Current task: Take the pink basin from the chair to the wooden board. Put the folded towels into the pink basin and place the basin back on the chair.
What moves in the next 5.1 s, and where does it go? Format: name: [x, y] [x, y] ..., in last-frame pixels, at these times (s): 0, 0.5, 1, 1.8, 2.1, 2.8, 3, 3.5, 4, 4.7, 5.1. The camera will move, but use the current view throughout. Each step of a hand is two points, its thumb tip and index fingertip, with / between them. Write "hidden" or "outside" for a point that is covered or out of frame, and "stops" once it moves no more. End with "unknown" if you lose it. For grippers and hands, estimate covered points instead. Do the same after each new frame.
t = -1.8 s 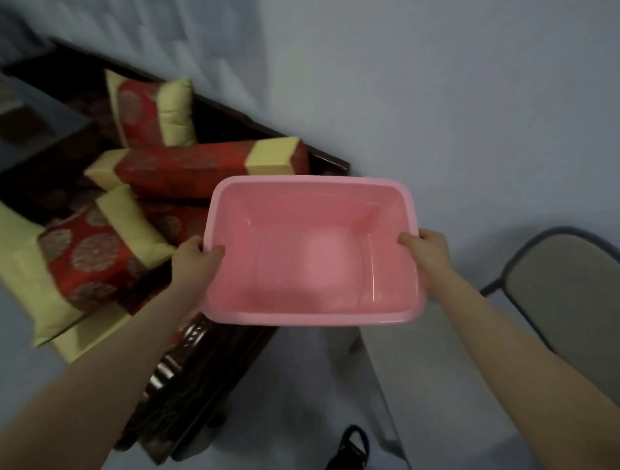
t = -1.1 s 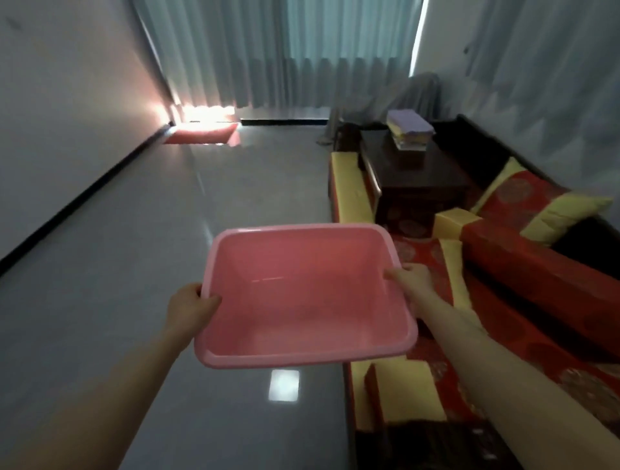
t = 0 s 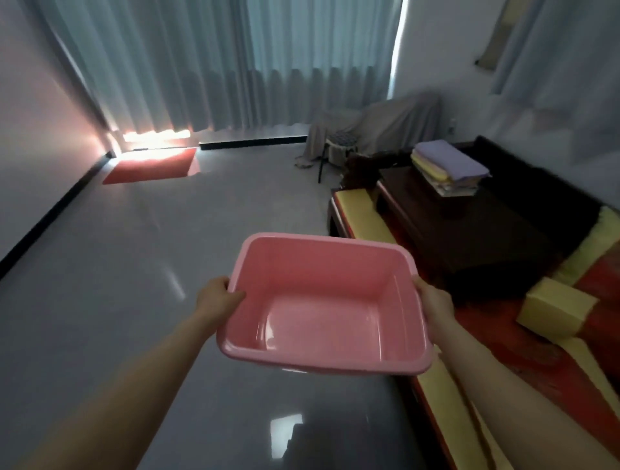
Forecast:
pink plastic basin: [325, 303] [423, 203] [460, 189] [493, 199] stops
stack of folded towels, purple on top: [449, 167] [449, 167] [449, 167] [449, 167] [449, 167] [455, 169] [454, 166] [445, 163] [463, 125] [508, 137] [497, 176]
left hand: [247, 290]/[243, 290] [374, 177]/[371, 178] [429, 158]/[426, 159] [468, 170]/[465, 174] [480, 138]/[467, 145] [449, 140]/[442, 151] [449, 139]/[446, 150] [439, 140]/[436, 152] [451, 100]/[452, 117] [492, 107]/[493, 123] [487, 152]/[483, 162]
right hand: [407, 280]/[406, 295] [495, 202]/[487, 218] [525, 196]/[514, 210] [554, 205]/[540, 221] [548, 165]/[553, 176] [478, 168]/[481, 183] [473, 166]/[467, 178] [463, 154]/[458, 170] [484, 117]/[484, 137] [539, 140]/[533, 160] [521, 173]/[523, 193]

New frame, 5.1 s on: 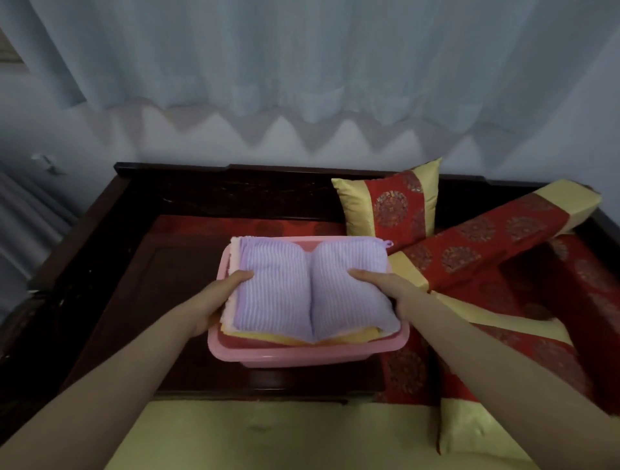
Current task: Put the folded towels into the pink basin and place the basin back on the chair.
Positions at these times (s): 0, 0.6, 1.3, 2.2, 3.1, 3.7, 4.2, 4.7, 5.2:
pink plastic basin: [308, 347] [308, 347] [308, 347] [308, 347] [365, 308] outside outside outside outside
stack of folded towels, purple on top: [310, 291] [307, 302] [304, 307] outside stops
left hand: [257, 273]/[257, 282] [267, 292]/[260, 304] [281, 330]/[264, 282] [259, 287]/[253, 270] [282, 257]/[275, 273] outside outside outside outside
right hand: [347, 273]/[361, 284] [333, 288]/[346, 300] [328, 303]/[339, 272] [354, 282]/[364, 263] [466, 308]/[456, 310] outside unknown

